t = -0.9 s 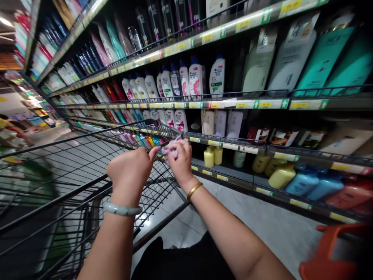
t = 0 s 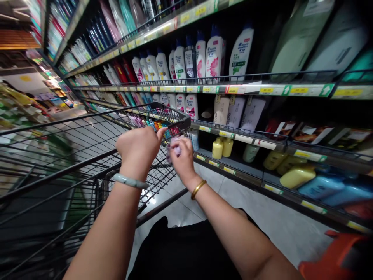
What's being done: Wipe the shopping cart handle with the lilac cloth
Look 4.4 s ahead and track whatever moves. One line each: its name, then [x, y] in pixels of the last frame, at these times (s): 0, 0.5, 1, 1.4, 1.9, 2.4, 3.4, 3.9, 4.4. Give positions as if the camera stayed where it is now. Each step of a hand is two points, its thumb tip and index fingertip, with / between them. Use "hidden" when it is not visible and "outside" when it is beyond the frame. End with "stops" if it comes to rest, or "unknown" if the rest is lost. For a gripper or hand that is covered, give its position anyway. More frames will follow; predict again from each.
black wire shopping cart: [87, 167] [87, 170] [88, 169] [88, 166] [89, 163] [89, 159] [86, 189] [96, 183] [101, 189]
lilac cloth: [175, 150] [170, 149] [173, 148] [182, 152] [177, 155] [173, 158] [162, 157] [151, 144] [166, 144]
left hand: [165, 127]/[148, 140] [164, 126]/[147, 140] [164, 127]/[148, 140] [164, 126]/[149, 139] [161, 126]/[147, 137] [159, 124]/[146, 136] [124, 139]/[112, 149] [119, 142]/[108, 157] [124, 143]/[113, 158]
right hand: [177, 149]/[173, 148] [171, 155]/[166, 153] [175, 151]/[172, 150] [183, 149]/[183, 148] [179, 152]/[179, 150] [171, 153]/[171, 151] [163, 154]/[162, 151] [151, 144]/[151, 142] [166, 141]/[166, 140]

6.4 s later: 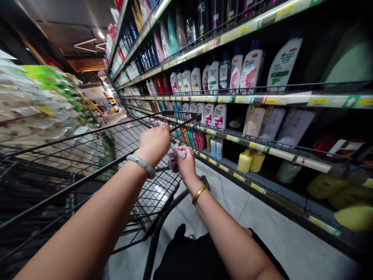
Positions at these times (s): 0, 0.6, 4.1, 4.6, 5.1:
black wire shopping cart: [119, 167] [96, 180] [112, 176] [110, 173] [112, 192]
lilac cloth: [177, 156] [167, 152] [176, 171] [163, 160] [154, 163]
left hand: [164, 135]/[162, 134] [148, 147]/[140, 154] [154, 140]/[152, 142] [154, 138]/[151, 140] [133, 151]/[125, 159]
right hand: [175, 153]/[177, 151] [165, 150]/[168, 145] [175, 169]/[177, 165] [163, 161]/[166, 155] [154, 166]/[155, 159]

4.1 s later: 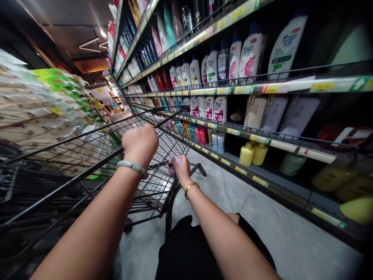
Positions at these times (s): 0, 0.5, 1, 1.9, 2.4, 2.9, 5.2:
black wire shopping cart: [111, 167] [110, 165] [110, 181] [130, 171] [108, 163] [113, 156] hidden
lilac cloth: [174, 164] [161, 154] [150, 156] [158, 162] [156, 162] [154, 161] [195, 147]
left hand: [149, 134]/[148, 136] [149, 132]/[148, 134] [128, 144]/[122, 152] [127, 147]/[126, 147] [140, 137]/[137, 138] [145, 156]/[147, 140] unknown
right hand: [173, 162]/[176, 159] [160, 155]/[163, 149] [150, 159]/[152, 152] [156, 161]/[156, 156] unknown

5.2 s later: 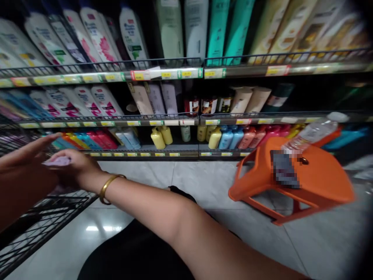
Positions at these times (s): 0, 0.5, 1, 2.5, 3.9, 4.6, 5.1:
lilac cloth: [58, 164] [85, 161] hidden hidden hidden hidden hidden
right hand: [30, 174]/[48, 170] [63, 157]/[70, 150] unknown

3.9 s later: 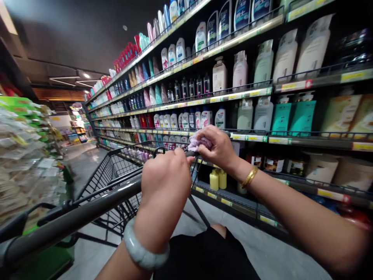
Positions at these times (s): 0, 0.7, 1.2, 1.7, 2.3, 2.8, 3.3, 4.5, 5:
black wire shopping cart: [128, 187] [114, 179] [112, 181] [125, 182] [133, 190] [124, 194] [116, 188] [101, 187] [90, 195]
lilac cloth: [198, 143] [177, 141] [165, 144] [168, 137] [167, 135] [157, 142] [160, 140] [169, 144] [159, 143]
left hand: [189, 159]/[178, 165] [160, 161]/[155, 167] [159, 158]/[156, 162] [166, 151]/[160, 154] [145, 159]/[136, 174] [149, 155]/[144, 169] [152, 146]/[152, 159] [161, 148]/[162, 160] [160, 153]/[169, 157]
right hand: [200, 144]/[196, 141] [177, 142]/[175, 141] [163, 146]/[160, 144] [166, 142]/[163, 139] [165, 139]/[163, 138] [157, 143]/[155, 139] [158, 143]/[155, 139] [170, 149]/[167, 146] [160, 153]/[158, 156]

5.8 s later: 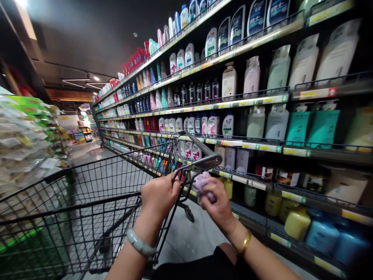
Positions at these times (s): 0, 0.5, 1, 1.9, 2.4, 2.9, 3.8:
black wire shopping cart: [105, 204] [107, 199] [108, 198] [113, 207] [106, 203] stops
lilac cloth: [203, 185] [186, 156] [181, 156] [186, 152] hidden hidden [188, 206]
left hand: [175, 176]/[174, 175] [176, 179]/[175, 181] [176, 181]/[179, 176] [181, 181]/[179, 185] [178, 182]/[176, 186] [179, 181]/[176, 183] [174, 179]/[174, 179]
right hand: [205, 190]/[204, 188] [186, 158]/[190, 154] [183, 156]/[184, 153] [185, 152]/[185, 149] unknown

